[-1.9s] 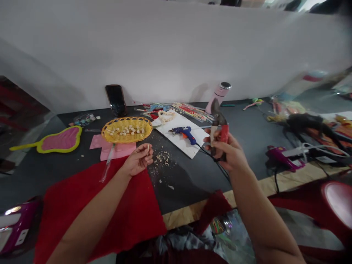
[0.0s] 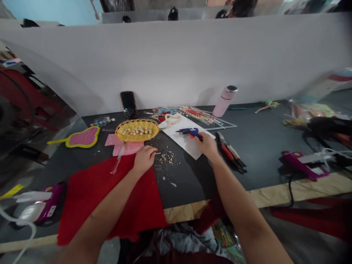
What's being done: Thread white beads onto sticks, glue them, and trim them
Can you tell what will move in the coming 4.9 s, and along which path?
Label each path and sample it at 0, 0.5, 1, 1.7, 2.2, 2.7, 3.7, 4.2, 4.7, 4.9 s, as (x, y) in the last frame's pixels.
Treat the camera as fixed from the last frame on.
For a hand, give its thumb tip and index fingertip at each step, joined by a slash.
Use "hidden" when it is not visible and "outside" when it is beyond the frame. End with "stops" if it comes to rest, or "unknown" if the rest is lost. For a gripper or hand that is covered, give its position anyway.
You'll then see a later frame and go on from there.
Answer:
blue hot glue gun: (192, 133) (201, 131) (200, 128) (191, 132) (183, 139) (179, 141) (174, 145) stops
thin stick with white beads: (157, 153) (157, 153) (146, 156) (146, 156) (158, 152) (157, 152) stops
left hand: (156, 153)/(159, 151) (155, 153)/(159, 152) (169, 159)/(170, 159) (170, 158)/(172, 160) (155, 150)/(156, 148) (154, 148)/(155, 145) (157, 150)/(156, 148) stops
right hand: (196, 137)/(197, 135) (202, 133)/(202, 132) (194, 135)/(194, 133) (188, 141)/(187, 138) (182, 151)/(179, 149) (181, 151)/(178, 152) (178, 154)/(175, 156) stops

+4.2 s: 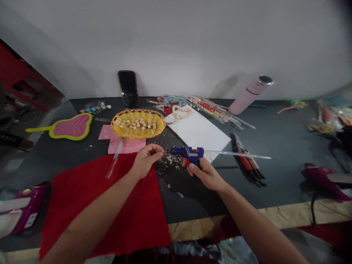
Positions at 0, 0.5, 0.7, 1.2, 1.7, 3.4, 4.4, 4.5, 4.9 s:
blue hot glue gun: (189, 153) (188, 153) (189, 154) (189, 153) (189, 153) (202, 136) stops
thin stick with white beads: (164, 151) (164, 151) (164, 151) (164, 151) (164, 151) (164, 153) (163, 152) (164, 153) (169, 158)
left hand: (163, 154)/(162, 151) (163, 154)/(162, 151) (163, 154)/(162, 151) (163, 154)/(162, 151) (163, 154)/(160, 152) (163, 155)/(158, 152) (163, 154)/(157, 152) (164, 156)/(158, 154) (169, 160)/(167, 156)

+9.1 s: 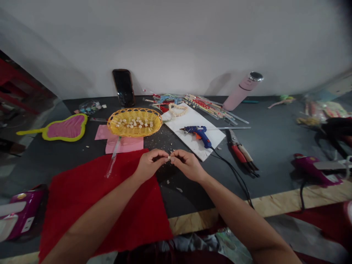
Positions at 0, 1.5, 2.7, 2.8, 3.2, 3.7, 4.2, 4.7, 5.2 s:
blue hot glue gun: (199, 132) (213, 126) (189, 145) (189, 145) (189, 145) (189, 145) (190, 146) (201, 132) (199, 132)
thin stick with white beads: (169, 158) (163, 149) stops
left hand: (168, 159)/(168, 157) (161, 151)/(160, 149) stops
right hand: (171, 158)/(170, 160) (213, 133)/(211, 132) (189, 155)/(188, 158) (189, 155)/(188, 158) (188, 156)/(187, 156) (189, 155)/(188, 157) (189, 155)/(187, 157) (208, 127)/(199, 141) (184, 146)/(181, 147)

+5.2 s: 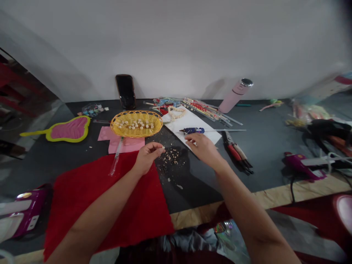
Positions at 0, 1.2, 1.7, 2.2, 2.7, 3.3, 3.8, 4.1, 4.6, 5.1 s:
thin stick with white beads: (164, 148) (168, 152) stops
left hand: (163, 150)/(162, 148) (166, 153)/(166, 152) (167, 154)/(167, 153) (167, 155)/(166, 154) (167, 155)/(166, 153) (166, 156)/(163, 150) stops
right hand: (183, 146)/(180, 146) (172, 151)/(170, 154) (170, 152)/(170, 155) (169, 154)/(167, 153) (171, 154)/(167, 153) (170, 156)/(167, 155) (170, 157)/(167, 154) (169, 158)/(167, 155) (170, 156)/(169, 158) (170, 156)/(169, 158)

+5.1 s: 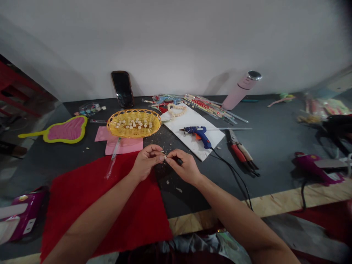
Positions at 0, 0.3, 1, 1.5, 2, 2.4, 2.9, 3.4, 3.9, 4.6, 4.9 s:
blue hot glue gun: (199, 132) (199, 132) (199, 132) (199, 132) (199, 132) (199, 132) (199, 132) (198, 132) (202, 129) (185, 141) (181, 144)
thin stick with white beads: (165, 156) (165, 157) (165, 159) (165, 159) (165, 159) (166, 159) (164, 155) (162, 153) (162, 154) (153, 145) (154, 146)
left hand: (163, 158)/(161, 151) (164, 158)/(161, 151) (165, 161)/(163, 152) (165, 160)/(163, 151) (165, 160)/(163, 151) (166, 160)/(164, 151) (162, 156)/(162, 149) (161, 154)/(161, 151) (162, 155)/(162, 150) (153, 147)/(152, 144) (153, 148)/(152, 145)
right hand: (168, 158)/(167, 160) (167, 162)/(164, 156) (166, 162)/(163, 162) (166, 163)/(163, 161) (166, 162)/(166, 160) (167, 162)/(166, 160) (176, 154)/(174, 148) (200, 139)/(205, 135) (205, 137)/(206, 133) (188, 148)/(183, 147) (184, 151)/(178, 146)

